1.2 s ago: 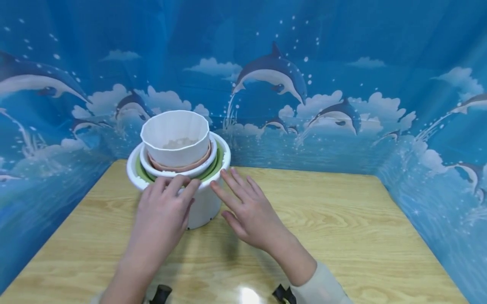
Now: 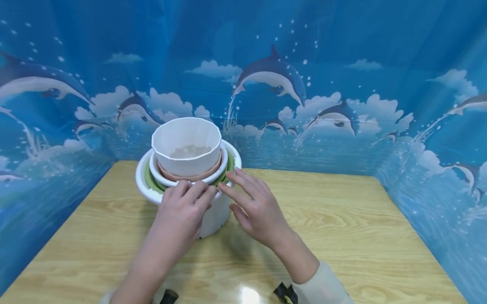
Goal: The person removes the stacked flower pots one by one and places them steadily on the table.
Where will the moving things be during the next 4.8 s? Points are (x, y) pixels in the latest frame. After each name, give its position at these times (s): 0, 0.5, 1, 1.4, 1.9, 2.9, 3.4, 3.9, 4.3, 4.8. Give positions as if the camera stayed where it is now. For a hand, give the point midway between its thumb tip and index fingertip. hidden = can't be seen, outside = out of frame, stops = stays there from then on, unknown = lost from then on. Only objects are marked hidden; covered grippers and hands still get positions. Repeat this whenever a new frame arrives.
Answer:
small white faceted flower pot: (186, 148) (197, 152) (210, 157) (226, 162) (238, 162) (250, 161) (249, 161) (245, 162) (252, 164) (250, 164)
peach faceted flower pot: (189, 178) (198, 183) (212, 190) (227, 196) (239, 197) (253, 196) (253, 197) (249, 197) (258, 199) (255, 200)
medium white round flower pot: (189, 182) (198, 187) (214, 194) (227, 203) (238, 203) (248, 202) (247, 202) (244, 203) (250, 205) (247, 205)
large white flower pot with nested green pots: (193, 199) (200, 204) (213, 211) (226, 217) (237, 218) (248, 217) (246, 217) (243, 219) (249, 221) (246, 221)
left hand: (212, 198) (221, 204) (233, 216) (232, 228) (225, 226) (246, 230) (239, 223) (237, 226) (232, 221) (227, 222)
right hand: (223, 196) (226, 199) (242, 205) (261, 207) (272, 209) (265, 216) (264, 218) (282, 204) (279, 219) (273, 182)

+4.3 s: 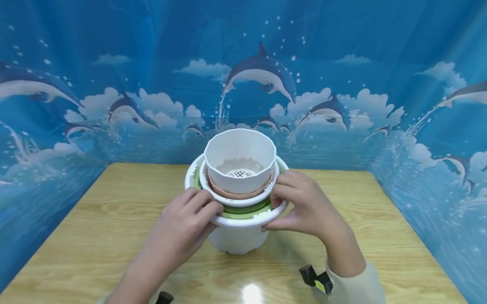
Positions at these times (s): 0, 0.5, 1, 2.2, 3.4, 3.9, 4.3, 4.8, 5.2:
small white faceted flower pot: (240, 161) (237, 162) (250, 165) (268, 148) (326, 131) (327, 152) (323, 170) (328, 171) (339, 171)
peach faceted flower pot: (240, 196) (237, 196) (242, 201) (245, 179) stops
right hand: (268, 216) (260, 179) (258, 189) (285, 179) (333, 154) (327, 160) (323, 171) (329, 173) (338, 175)

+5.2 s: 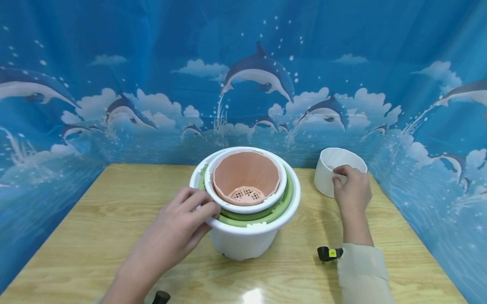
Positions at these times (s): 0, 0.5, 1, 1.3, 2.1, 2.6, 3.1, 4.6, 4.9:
small white faceted flower pot: (337, 170) (347, 167) stops
peach faceted flower pot: (247, 178) (247, 178) (247, 178) (247, 178) (244, 178) (243, 177) (245, 178) (249, 164) (252, 163)
right hand: (336, 174) (342, 170) (330, 162) (303, 157) (252, 206) (246, 207) (245, 204) (251, 198) (255, 196)

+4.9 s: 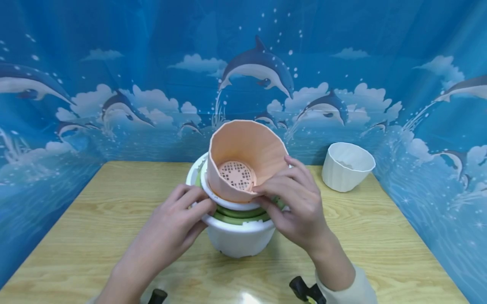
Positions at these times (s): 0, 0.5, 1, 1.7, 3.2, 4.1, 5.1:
peach faceted flower pot: (247, 161) (260, 146) (289, 129) (323, 121) (314, 145) (305, 168) (305, 171)
right hand: (253, 194) (273, 184) (299, 174) (324, 157) (314, 157) (306, 167) (301, 173)

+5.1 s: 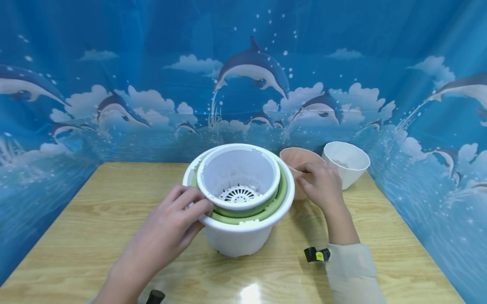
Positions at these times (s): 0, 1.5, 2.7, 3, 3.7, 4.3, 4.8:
right hand: (297, 173) (297, 171) (288, 160) (272, 173) (257, 202) stops

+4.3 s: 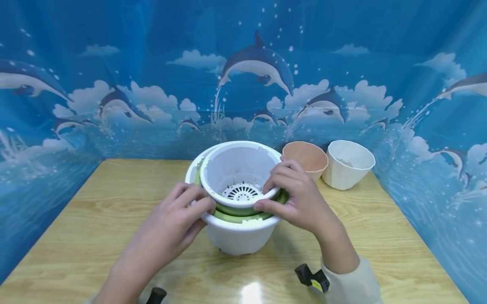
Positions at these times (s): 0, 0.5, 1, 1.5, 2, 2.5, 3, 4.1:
right hand: (260, 202) (259, 203) (256, 205) (249, 203) (255, 200) stops

